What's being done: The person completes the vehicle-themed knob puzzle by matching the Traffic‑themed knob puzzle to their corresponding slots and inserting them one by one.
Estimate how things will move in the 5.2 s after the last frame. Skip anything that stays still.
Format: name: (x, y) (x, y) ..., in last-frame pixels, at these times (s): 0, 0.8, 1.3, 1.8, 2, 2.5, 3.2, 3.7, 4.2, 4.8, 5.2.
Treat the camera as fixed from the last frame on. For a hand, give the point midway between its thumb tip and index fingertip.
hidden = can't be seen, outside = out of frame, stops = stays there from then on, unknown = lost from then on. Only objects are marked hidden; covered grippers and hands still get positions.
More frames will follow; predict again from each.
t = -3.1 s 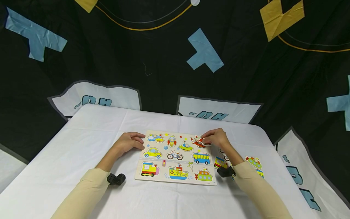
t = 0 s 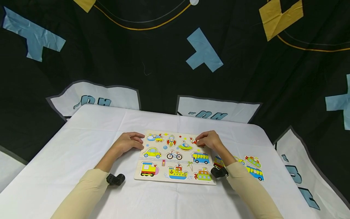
right hand: (192, 140) (200, 138) (210, 141) (219, 145) (222, 148) (227, 155) (229, 159) (229, 160) (229, 159) (230, 158) (230, 154)

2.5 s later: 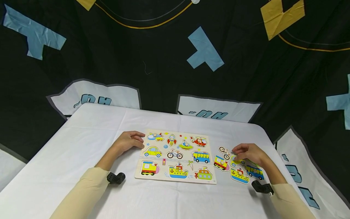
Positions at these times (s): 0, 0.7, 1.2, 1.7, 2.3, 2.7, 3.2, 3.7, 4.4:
yellow car puzzle piece: (237, 161) (238, 161) (237, 162) (237, 161) (237, 160) (236, 156) (233, 151) (223, 147) (204, 142)
right hand: (228, 154) (229, 159) (229, 159) (230, 158) (230, 157) (230, 154) (226, 149) (217, 144) (198, 139)

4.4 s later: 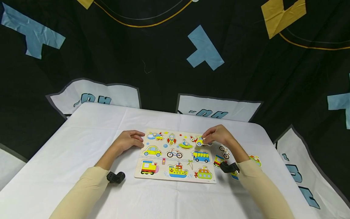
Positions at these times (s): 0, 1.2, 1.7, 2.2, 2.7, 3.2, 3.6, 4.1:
yellow car puzzle piece: (203, 142) (171, 144) (163, 147) (156, 150) (152, 151) stops
right hand: (198, 139) (167, 142) (158, 145) (152, 148) (148, 149) stops

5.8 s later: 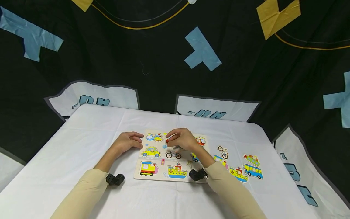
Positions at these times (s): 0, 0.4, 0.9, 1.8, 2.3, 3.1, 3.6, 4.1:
right hand: (163, 141) (180, 137) (198, 135) (219, 145) (219, 149) (218, 150) (219, 149) (218, 146)

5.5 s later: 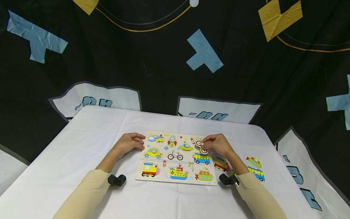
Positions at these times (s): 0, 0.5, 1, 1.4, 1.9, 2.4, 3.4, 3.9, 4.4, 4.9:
bicycle puzzle piece: (202, 147) (189, 150) (180, 153) (178, 154) (176, 155) stops
right hand: (197, 144) (184, 147) (175, 150) (173, 151) (171, 153) (170, 153) (170, 155) (170, 154) (179, 147) (197, 143)

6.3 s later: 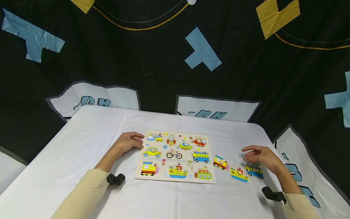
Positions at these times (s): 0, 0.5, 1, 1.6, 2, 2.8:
blue bus puzzle piece: (254, 172) (254, 172) (254, 172) (254, 172) (254, 172) (248, 165)
right hand: (238, 153) (245, 162) (247, 168) (247, 170) (248, 169) (242, 161)

